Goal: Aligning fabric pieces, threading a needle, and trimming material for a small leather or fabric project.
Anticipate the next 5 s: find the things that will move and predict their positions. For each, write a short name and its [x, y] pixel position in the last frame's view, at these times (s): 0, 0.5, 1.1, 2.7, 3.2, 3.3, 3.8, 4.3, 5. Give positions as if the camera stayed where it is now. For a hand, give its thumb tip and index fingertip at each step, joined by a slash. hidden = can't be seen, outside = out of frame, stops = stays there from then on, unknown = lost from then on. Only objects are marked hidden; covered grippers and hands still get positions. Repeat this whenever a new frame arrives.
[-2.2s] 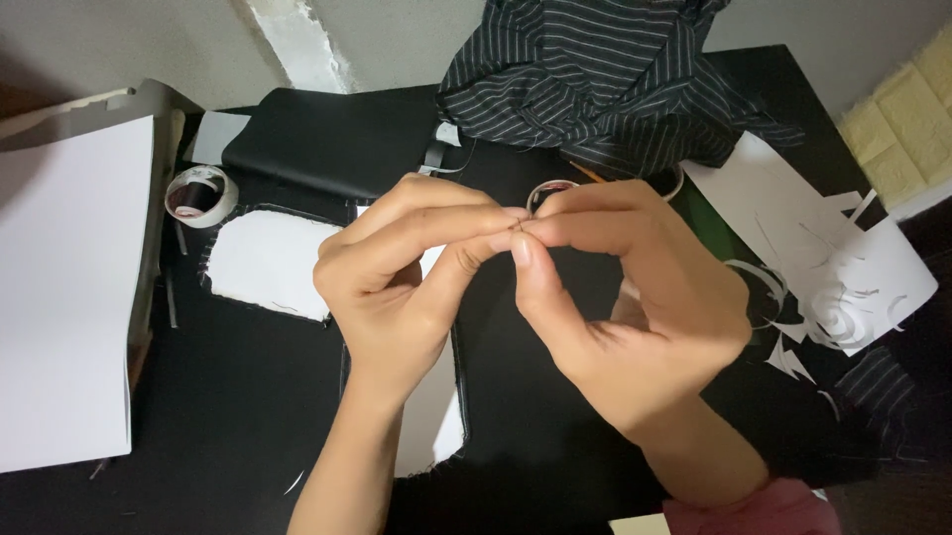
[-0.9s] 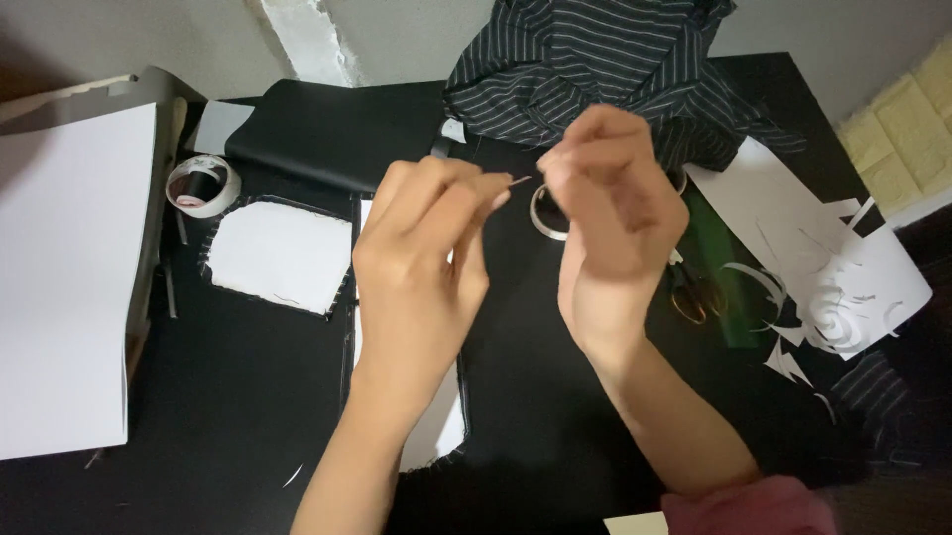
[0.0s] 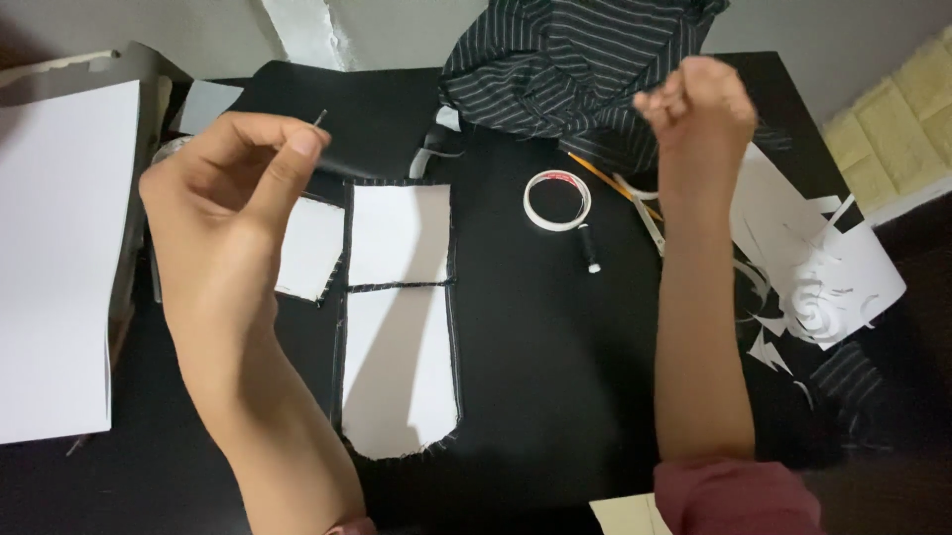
sewing needle with black thread: [320, 119] [325, 199] [340, 329] hidden hidden hidden hidden hidden hidden
small black thread spool: [589, 248] [559, 248] [550, 214] hidden [546, 214] stops
scissors with orange and black handles: [659, 244] [659, 244] [659, 244] [659, 244] [659, 244] [658, 268] [661, 287] [571, 290] [565, 286]
left hand: [318, 137]/[321, 142] [262, 196]/[272, 252] [327, 340]/[337, 375] unknown
right hand: [671, 99]/[677, 101] [561, 268]/[564, 269] [559, 209]/[559, 211] [541, 205]/[542, 208] [679, 273]/[693, 267] [677, 289]/[692, 277] [662, 307]/[671, 302] [565, 279]/[592, 342] [545, 281]/[588, 317]

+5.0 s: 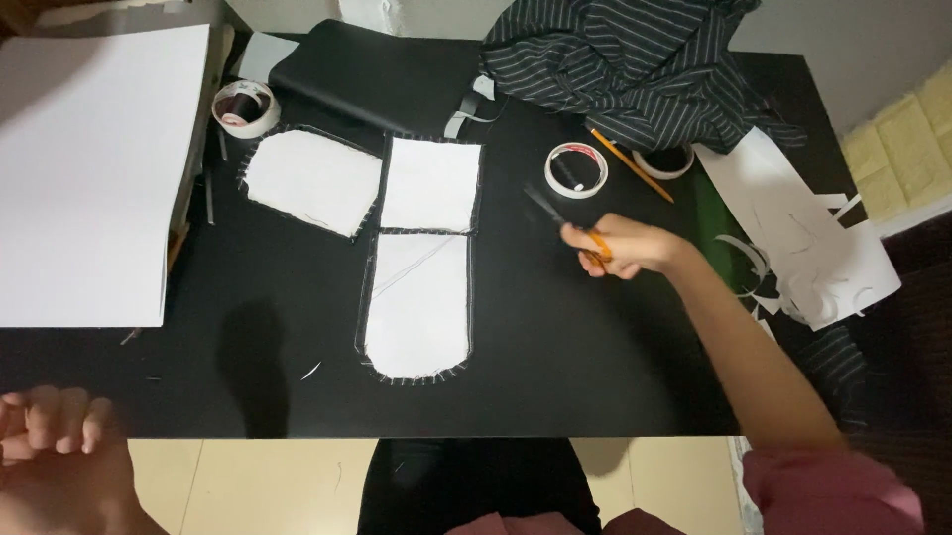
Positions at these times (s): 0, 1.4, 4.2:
scissors with orange and black handles: [576, 233] [631, 241] [631, 241]
left hand: outside/[11, 406] [353, 273]/[354, 277] unknown
right hand: [557, 233]/[593, 269] [402, 250]/[383, 210] [472, 197]/[468, 208]

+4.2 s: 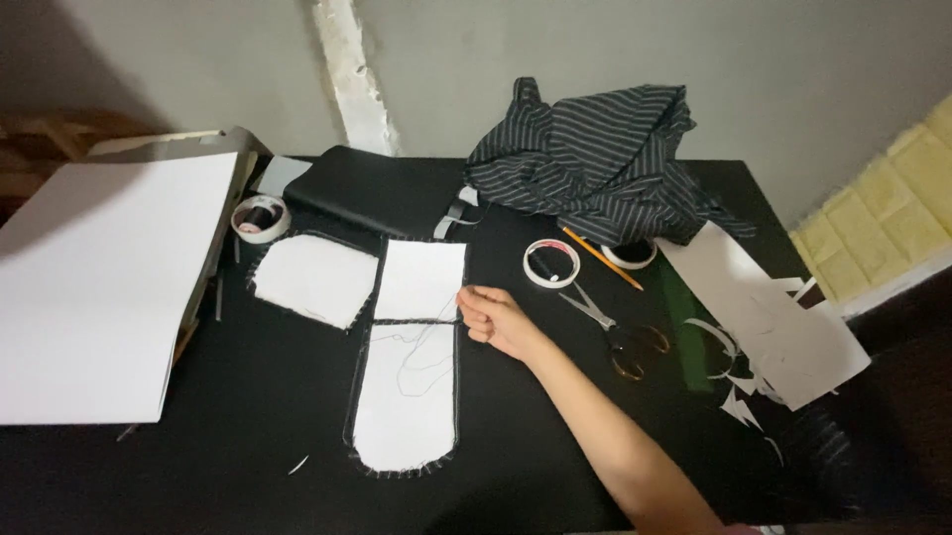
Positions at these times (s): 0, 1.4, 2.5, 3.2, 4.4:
sewing needle with black thread: [457, 297] [526, 222] [498, 246] [518, 238] [466, 233]
right hand: [458, 290]/[455, 300] [534, 201]/[528, 221] [502, 248]/[510, 273] [507, 248]/[515, 275] [482, 234]/[474, 246]

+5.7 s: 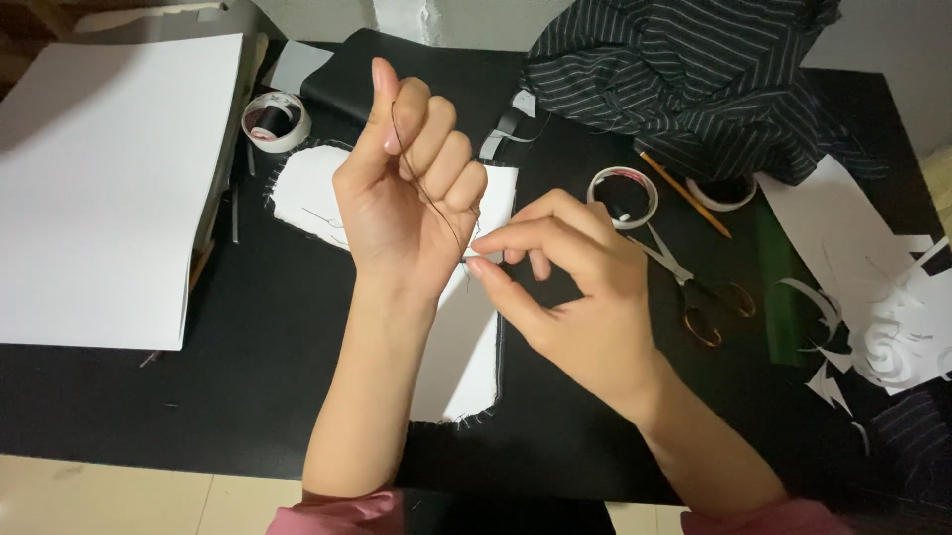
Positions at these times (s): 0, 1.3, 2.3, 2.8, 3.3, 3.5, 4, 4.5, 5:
sewing needle with black thread: [434, 205] [435, 194] [450, 195] [447, 194] [445, 197] [453, 198] [437, 191] [412, 185] [407, 181]
left hand: [380, 74]/[395, 156] [368, 78]/[397, 170] [402, 86]/[421, 180] [384, 83]/[406, 175] [400, 70]/[410, 175] [416, 69]/[417, 180] [370, 65]/[378, 173] [325, 62]/[350, 167] [320, 62]/[346, 164]
right hand: [474, 258]/[477, 256] [475, 261]/[476, 268] [487, 256]/[492, 260] [491, 258]/[493, 261] [479, 266]/[477, 267] [490, 264]/[489, 268] [491, 274]/[489, 286] [467, 285]/[477, 293] [480, 256]/[461, 243]

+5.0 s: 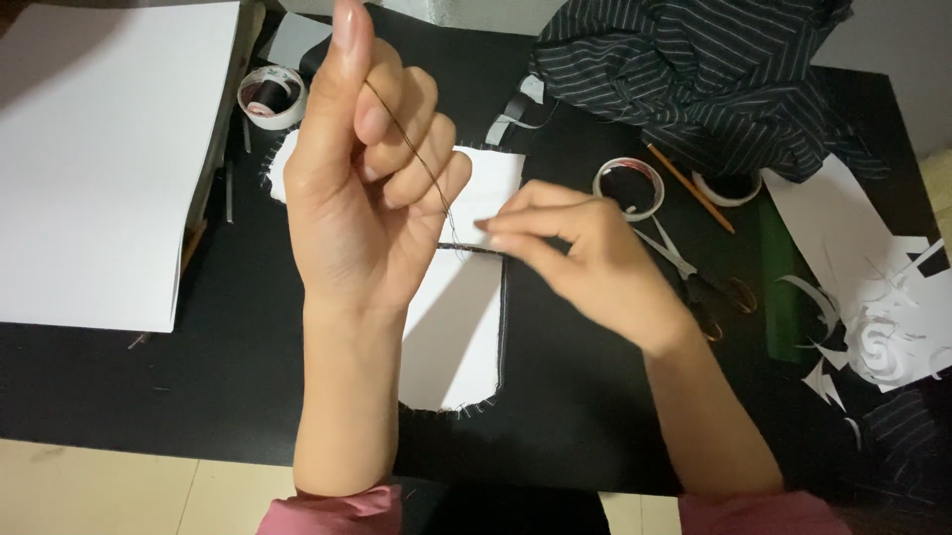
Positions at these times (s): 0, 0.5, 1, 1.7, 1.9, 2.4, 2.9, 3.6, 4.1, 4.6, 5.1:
sewing needle with black thread: [422, 160] [440, 208] [364, 141] [327, 155] [368, 159] [200, 94] [465, 214] [458, 214] [473, 165] stops
left hand: [346, 20]/[366, 137] [346, 21]/[368, 131] [359, 135]/[339, 189] [258, 146]/[270, 184] [243, 150]/[264, 174] [166, 118]/[158, 132] [325, 142]/[329, 160] [317, 144]/[324, 167] [268, 136]/[285, 153] [267, 146]/[282, 157] [257, 151]/[262, 151]
right hand: [489, 243]/[469, 229] [504, 272]/[497, 261] outside [943, 170]/outside [888, 153]/[896, 165] [832, 170]/[823, 169] [731, 192]/[748, 204] [681, 202]/[714, 210] [726, 207]/[778, 212] [784, 183]/[823, 203] [790, 205]/[802, 199]

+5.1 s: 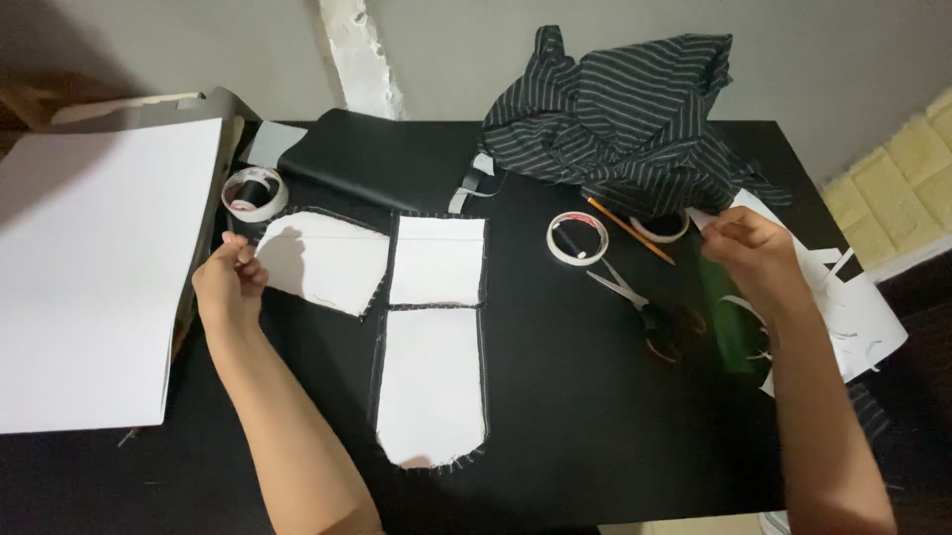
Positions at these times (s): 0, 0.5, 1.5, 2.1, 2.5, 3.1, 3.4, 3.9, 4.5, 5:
sewing needle with black thread: [439, 238] [446, 237] [571, 328] hidden hidden hidden hidden hidden hidden hidden
short rounded white-backed fabric piece: [323, 260] [323, 260] [323, 260] [323, 260] [323, 260] [323, 260] [323, 260] [323, 260] [321, 264] [353, 252]
left hand: [239, 246]/[244, 246] [283, 228]/[287, 241] [565, 320]/[574, 299] [514, 166]/[509, 152] [387, 150]/[389, 136] [348, 154]/[333, 48] [306, 357]/[278, 258] [423, 297]/[402, 276] [414, 313]/[379, 300] [398, 326]/[387, 320]
right hand: [708, 240]/[716, 233] [763, 226]/[755, 226] [566, 339]/[569, 330] [581, 286]/[578, 288] [576, 287]/[571, 289] [575, 288]/[570, 291] [583, 282]/[584, 285] [578, 253]/[574, 246] [473, 303]/[486, 289] [479, 311]/[511, 312]

